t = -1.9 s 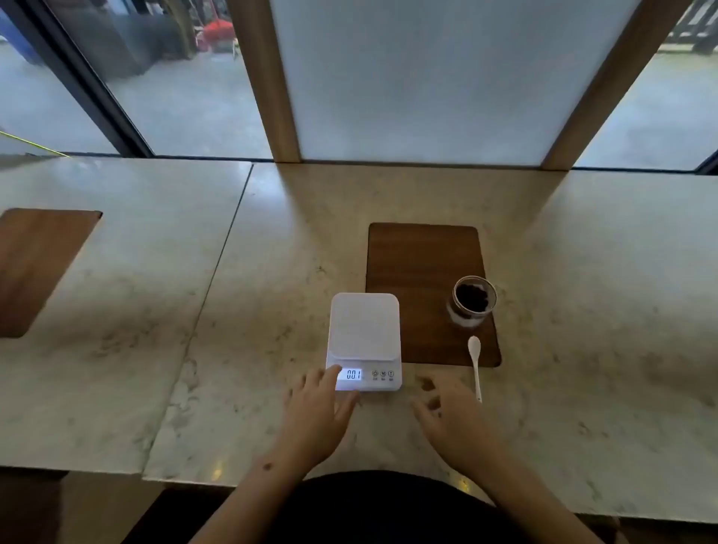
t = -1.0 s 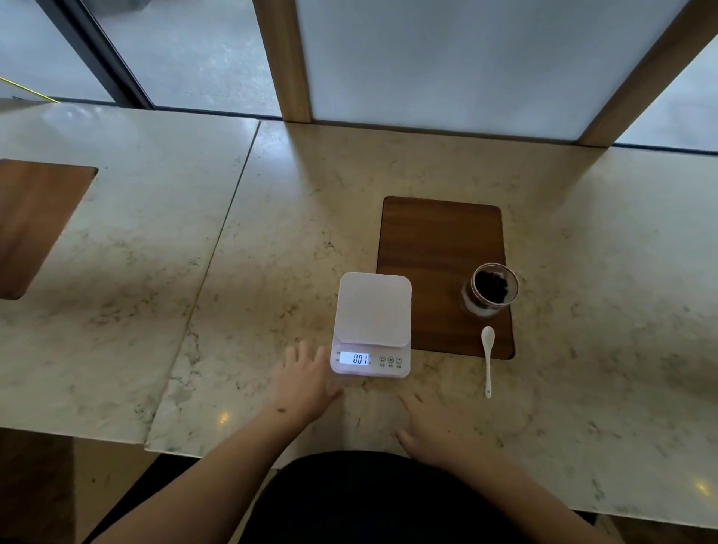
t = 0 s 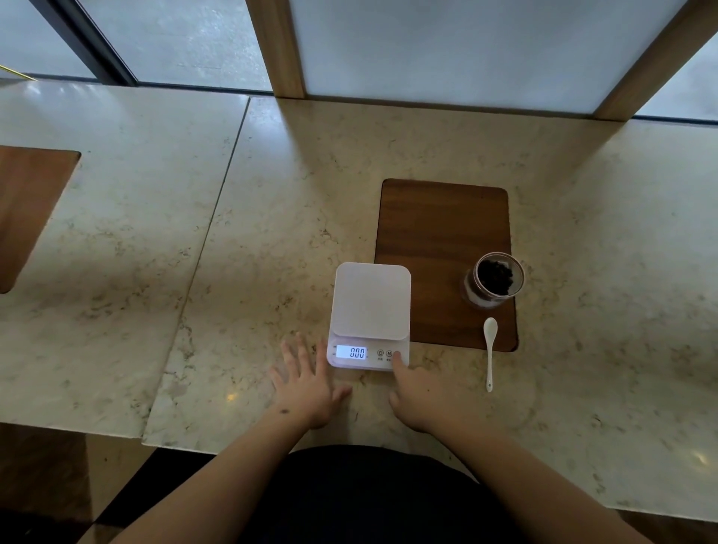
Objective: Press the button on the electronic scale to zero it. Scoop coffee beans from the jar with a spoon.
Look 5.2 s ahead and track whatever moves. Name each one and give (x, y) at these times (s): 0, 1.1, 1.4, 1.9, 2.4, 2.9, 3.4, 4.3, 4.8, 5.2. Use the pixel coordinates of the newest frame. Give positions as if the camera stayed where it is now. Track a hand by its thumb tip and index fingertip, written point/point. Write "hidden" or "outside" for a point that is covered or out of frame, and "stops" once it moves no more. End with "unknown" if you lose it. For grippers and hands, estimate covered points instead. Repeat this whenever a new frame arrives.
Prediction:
white plastic spoon: (490, 349) (490, 349) (491, 341) (501, 349) (512, 292) (518, 281) (509, 286) stops
left hand: (348, 379)/(316, 337) (347, 382)/(317, 338) (350, 382)/(318, 339) (349, 395)/(321, 328) stops
right hand: (393, 386)/(398, 345) (431, 398)/(433, 367) (484, 360)/(495, 366) (490, 362)/(493, 383) (522, 315)/(515, 330) (536, 303)/(533, 311) (530, 297)/(529, 305) (518, 299)/(517, 307) (519, 298)/(521, 309) (523, 304)/(523, 314)

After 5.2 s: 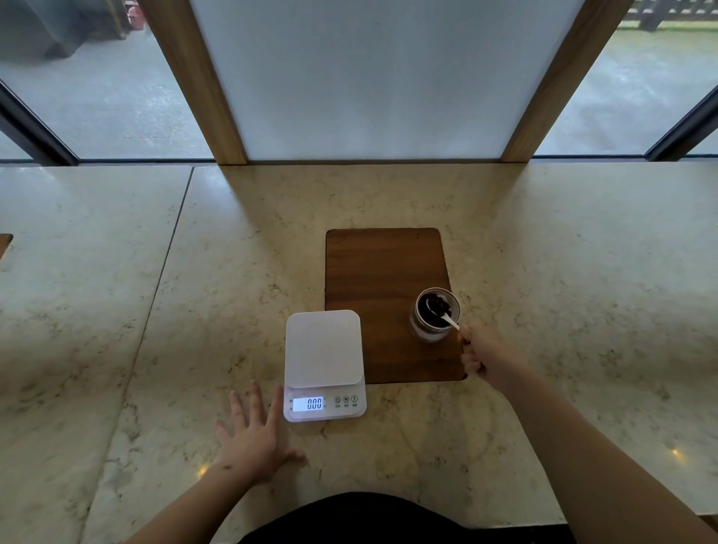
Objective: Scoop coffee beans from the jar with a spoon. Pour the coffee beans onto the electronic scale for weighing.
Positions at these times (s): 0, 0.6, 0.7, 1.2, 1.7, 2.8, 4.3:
white plastic spoon: (447, 317) (449, 314) (443, 312) (397, 324) (363, 352) (400, 319) (446, 321)
spoonful of coffee beans: (435, 305) (438, 302) (432, 300) (386, 313) (354, 343) (336, 350) (336, 350)
right hand: (463, 332)/(463, 341) (466, 330)/(467, 342) (462, 328)/(462, 340) (418, 342)/(416, 353) (385, 365)/(381, 381) (417, 337)/(414, 355) (461, 327)/(455, 338)

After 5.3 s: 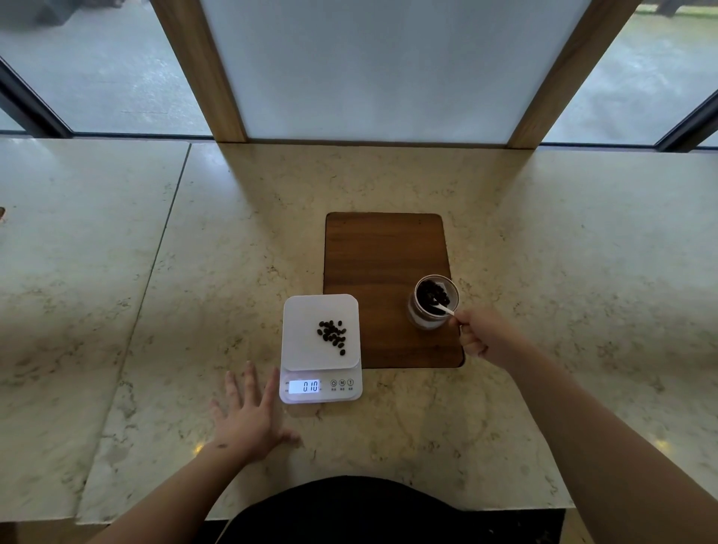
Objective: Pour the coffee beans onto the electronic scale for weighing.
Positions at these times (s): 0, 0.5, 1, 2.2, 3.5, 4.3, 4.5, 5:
white plastic spoon: (443, 308) (445, 307) (446, 305) (411, 300) (345, 316) (327, 314) (329, 314) (337, 312)
spoonful of coffee beans: hidden (429, 297) (431, 294) (396, 291) (331, 309) (311, 313) stops
right hand: (459, 317)/(454, 325) (463, 318)/(459, 327) (465, 319)/(460, 326) (433, 315)/(431, 320) (366, 321)/(361, 336) (346, 318)/(342, 330) (351, 316)/(347, 334) (361, 320)/(366, 332)

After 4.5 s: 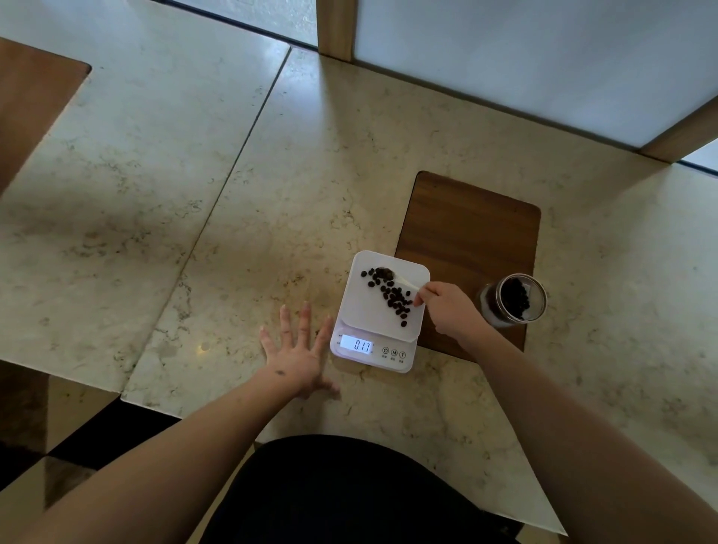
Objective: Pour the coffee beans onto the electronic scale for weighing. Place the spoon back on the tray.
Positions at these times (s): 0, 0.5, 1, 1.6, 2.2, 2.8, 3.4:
white plastic spoon: (402, 282) (413, 283) (418, 362) (494, 366) (497, 358) (493, 360) (490, 359)
right hand: (424, 291)/(415, 308) (437, 299)/(439, 313) (437, 391)/(422, 400) (492, 391)/(475, 399) (495, 378)/(477, 382) (486, 385)/(481, 398) (475, 383)/(477, 402)

